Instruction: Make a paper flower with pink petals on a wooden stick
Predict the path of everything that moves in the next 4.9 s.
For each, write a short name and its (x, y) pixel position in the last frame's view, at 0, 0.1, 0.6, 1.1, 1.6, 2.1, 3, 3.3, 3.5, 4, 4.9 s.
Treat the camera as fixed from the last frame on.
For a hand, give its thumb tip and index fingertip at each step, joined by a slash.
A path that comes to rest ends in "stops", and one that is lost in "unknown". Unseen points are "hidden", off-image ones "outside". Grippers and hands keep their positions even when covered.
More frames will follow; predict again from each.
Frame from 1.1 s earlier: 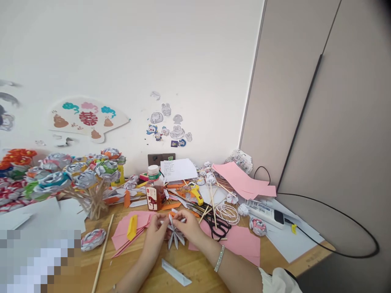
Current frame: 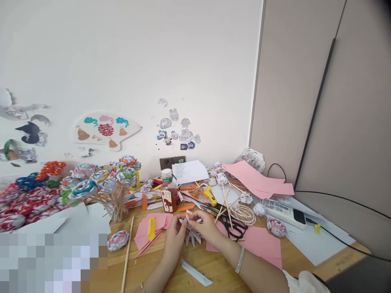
white and pink folded paper flower: (191, 231) (191, 231) (191, 231) (190, 226) (189, 225) (190, 224) (191, 223) (190, 223) (192, 226) (192, 228) (192, 234)
left hand: (189, 218)/(188, 218) (189, 218)/(188, 219) (188, 218)/(188, 218) (189, 219)/(189, 218) (188, 221)/(188, 222) (189, 222)/(189, 220) (188, 221)/(190, 217) (189, 221)/(190, 220) (190, 220)/(191, 221) (190, 223)/(191, 223) (190, 223)/(189, 230)

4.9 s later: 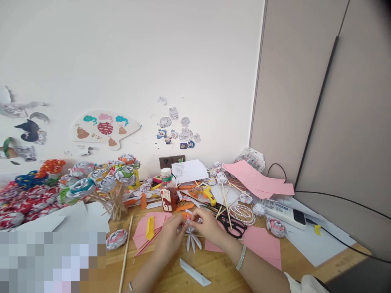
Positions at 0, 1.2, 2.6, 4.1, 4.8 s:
white and pink folded paper flower: (191, 234) (190, 237) (188, 239) (192, 223) (189, 224)
left hand: (189, 222)/(188, 229) (185, 229)/(187, 232) (188, 221)/(189, 227) (189, 220)/(186, 216) (187, 221)/(186, 218)
right hand: (190, 224)/(190, 222) (191, 228)/(190, 229) (191, 230)/(188, 235) (196, 212)/(195, 209) (189, 222)/(188, 219)

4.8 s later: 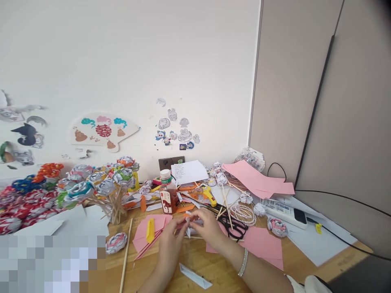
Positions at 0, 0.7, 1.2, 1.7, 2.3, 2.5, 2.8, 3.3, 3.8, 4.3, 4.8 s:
white and pink folded paper flower: (189, 225) (188, 226) (189, 228) (189, 234) (190, 237) (188, 241) (188, 240) (187, 241) stops
left hand: (187, 223)/(187, 219) (189, 221)/(187, 222) (191, 224)/(187, 228) (189, 228)/(186, 233) (192, 236)/(189, 239) (189, 229)/(190, 233) (191, 232)/(186, 235) stops
right hand: (190, 224)/(189, 220) (190, 226)/(189, 219) (190, 230)/(191, 224) (190, 235)/(192, 228) (188, 238)/(192, 234) (186, 239)/(191, 236) (190, 237)/(189, 238) (191, 235)/(187, 238) (188, 236)/(186, 239) (188, 237)/(185, 242) (185, 238)/(188, 243)

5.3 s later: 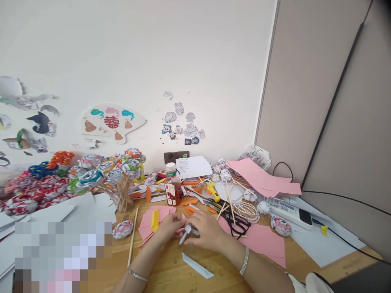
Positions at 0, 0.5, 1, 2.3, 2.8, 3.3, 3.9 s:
white and pink folded paper flower: (188, 229) (188, 230) (187, 232) (194, 225) (191, 228) (193, 221) (193, 219)
left hand: (191, 218)/(183, 224) (194, 221)/(185, 224) (194, 221)/(185, 225) (196, 216)/(192, 222) (195, 222)/(192, 225) (194, 217)/(194, 218) (192, 216)/(193, 214)
right hand: (185, 243)/(186, 228) (186, 235)/(185, 226) (188, 231)/(186, 229) (198, 214)/(198, 215) (196, 216)/(195, 219) (200, 216)/(194, 213) (198, 213)/(195, 213)

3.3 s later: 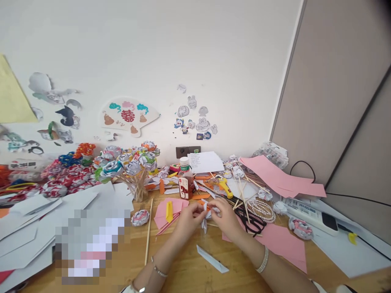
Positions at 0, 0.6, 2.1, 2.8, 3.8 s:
white and pink folded paper flower: (207, 215) (207, 212) (207, 209) (204, 226) (202, 228)
left hand: (208, 211)/(207, 212) (206, 210)/(207, 208) (203, 210)/(206, 214) (208, 221)/(201, 219) (204, 224)/(202, 221)
right hand: (213, 210)/(207, 207) (212, 207)/(209, 207) (210, 209)/(208, 211) (205, 222)/(208, 219) (205, 223)/(204, 223)

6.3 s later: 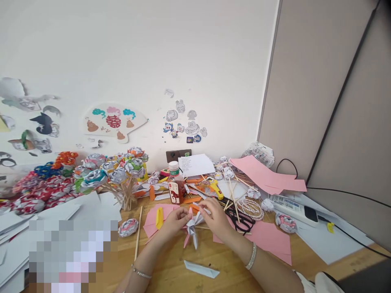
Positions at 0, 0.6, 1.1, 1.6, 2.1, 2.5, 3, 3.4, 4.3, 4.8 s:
white and pink folded paper flower: (193, 222) (192, 218) (195, 217) (195, 217) (193, 223) (192, 233) stops
left hand: (195, 214)/(190, 219) (192, 207)/(189, 212) (194, 213)/(194, 212) (193, 219)/(195, 219) (195, 217)/(192, 217) (196, 223)/(193, 225) (194, 223)/(189, 225) (192, 224)/(192, 226) (194, 220)/(189, 224) (194, 220)/(188, 227)
right hand: (200, 209)/(197, 209) (197, 216)/(194, 212) (198, 215)/(196, 213) (198, 214)/(195, 217) (193, 219)/(195, 216) (190, 226)/(196, 223) (194, 224)/(197, 224) (194, 226)/(195, 225) (194, 227)/(193, 235) (191, 229)/(187, 233)

